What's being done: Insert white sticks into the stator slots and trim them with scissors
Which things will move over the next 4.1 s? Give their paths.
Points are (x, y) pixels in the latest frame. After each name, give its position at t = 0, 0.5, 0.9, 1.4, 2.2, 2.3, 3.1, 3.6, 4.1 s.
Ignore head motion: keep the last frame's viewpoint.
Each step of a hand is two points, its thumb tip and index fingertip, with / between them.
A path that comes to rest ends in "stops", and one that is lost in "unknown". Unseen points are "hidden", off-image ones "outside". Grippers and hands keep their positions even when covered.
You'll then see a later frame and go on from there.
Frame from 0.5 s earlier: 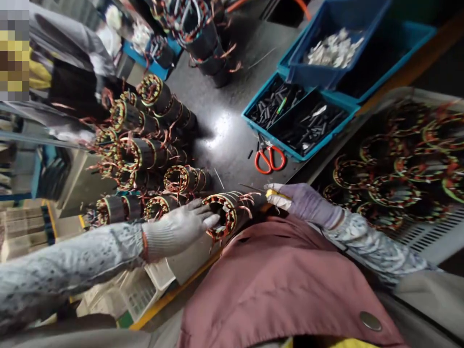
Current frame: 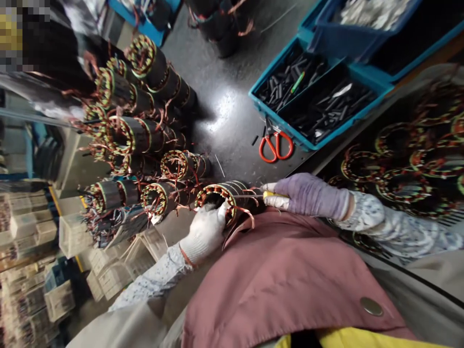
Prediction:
yellow-handled awl: (270, 193) (264, 201) (237, 196) (264, 193) (263, 183) (263, 182) (262, 182) (261, 183) hidden
copper-wound stator: (218, 203) (213, 203) (209, 198) (210, 199) (207, 197) stops
left hand: (228, 224)/(227, 205) (216, 222)/(226, 207) (213, 222)/(221, 206) (223, 220)/(219, 207) (219, 219)/(216, 210) (219, 218)/(215, 208) (216, 219)/(213, 211) (217, 217)/(212, 211) (215, 213)/(210, 208)

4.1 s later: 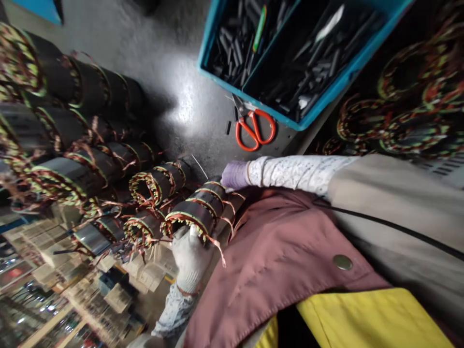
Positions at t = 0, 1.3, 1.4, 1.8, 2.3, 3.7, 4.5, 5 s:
copper-wound stator: (190, 222) (199, 208) (195, 207) (172, 223) (178, 196) (176, 205) (180, 199) (184, 199)
left hand: (206, 236)/(199, 231) (205, 213)/(201, 206) (216, 229)/(205, 207) (186, 251)/(173, 213) (196, 218)/(192, 201) (200, 224)/(190, 210) (203, 214)/(193, 195) (203, 214)/(195, 196)

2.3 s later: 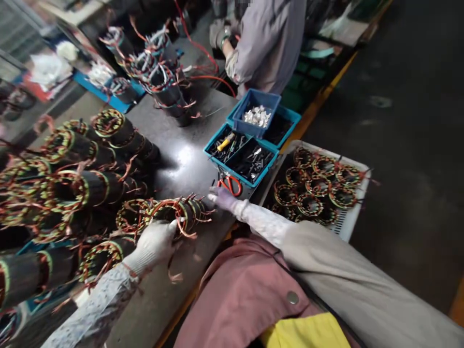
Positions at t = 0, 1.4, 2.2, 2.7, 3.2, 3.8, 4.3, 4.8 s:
left hand: (181, 238)/(178, 225) (187, 236)/(179, 226) (190, 230)/(184, 215) (190, 230)/(186, 216) (187, 233)/(184, 218) (186, 233)/(181, 221) (187, 234)/(183, 218) (186, 234)/(183, 218)
right hand: (211, 194)/(209, 190) (183, 200)/(178, 200) (174, 200)/(182, 195) (177, 203)/(180, 198) (179, 205)/(178, 204) (240, 169)/(242, 170) (190, 197)/(195, 198) (197, 192)/(195, 191)

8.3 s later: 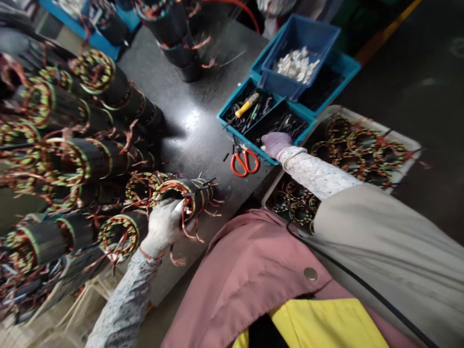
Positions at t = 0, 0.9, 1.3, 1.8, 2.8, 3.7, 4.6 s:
copper-wound stator: (175, 198) (175, 199) (177, 199) (174, 201) (173, 200) (176, 205) (178, 209)
left hand: (189, 215)/(187, 205) (192, 216)/(189, 204) (193, 217)/(190, 202) (193, 216)/(190, 202) (198, 213)/(188, 197) (174, 216)/(172, 229) (131, 204)/(134, 207)
right hand: (261, 147)/(263, 145) (215, 184)/(215, 185) (215, 185)/(211, 187) (231, 170)/(230, 165) (161, 192)/(177, 192) (183, 202)/(180, 201) (183, 202)/(179, 203)

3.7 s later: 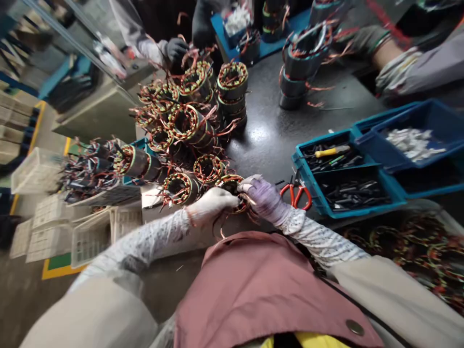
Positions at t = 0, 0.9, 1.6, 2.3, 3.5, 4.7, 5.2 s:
copper-wound stator: (232, 191) (229, 196) (231, 196) (231, 197) (180, 190) stops
copper-wound stator: hidden hidden hidden hidden (219, 198) (229, 197) (229, 196)
left hand: (238, 198)/(227, 207) (213, 171)/(210, 174) (229, 174)/(229, 182) (239, 219)/(241, 206) (225, 196)/(229, 181) (230, 195)/(233, 193) (241, 188)/(245, 185)
right hand: (241, 193)/(238, 191) (241, 193)/(237, 191) (246, 192)/(237, 191) (219, 169)/(220, 172) (256, 180)/(254, 178) (237, 189)/(245, 185) (244, 189)/(246, 181)

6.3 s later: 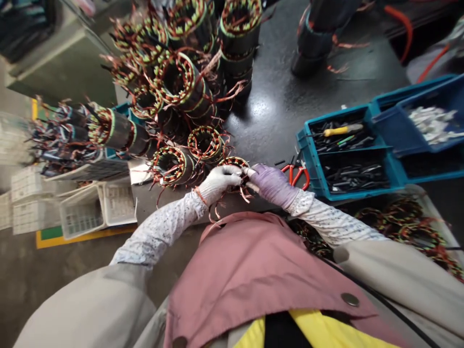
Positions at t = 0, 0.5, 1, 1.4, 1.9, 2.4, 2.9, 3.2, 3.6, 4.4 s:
copper-wound stator: (234, 173) (235, 174) (229, 172) (226, 173) (130, 208) (139, 189) (147, 172) hidden hidden hidden
left hand: (240, 181)/(242, 177) (244, 186)/(245, 187) (236, 193)/(238, 187) (240, 192)/(239, 191) (176, 212)/(179, 212) unknown
right hand: (247, 183)/(241, 170) (245, 182)/(245, 177) (240, 142)/(234, 146) (240, 130)/(236, 144) (263, 151)/(258, 157) (240, 171)/(239, 167) (243, 172)/(241, 166) (242, 193)/(239, 174) (239, 189)/(236, 172) (242, 188)/(237, 179)

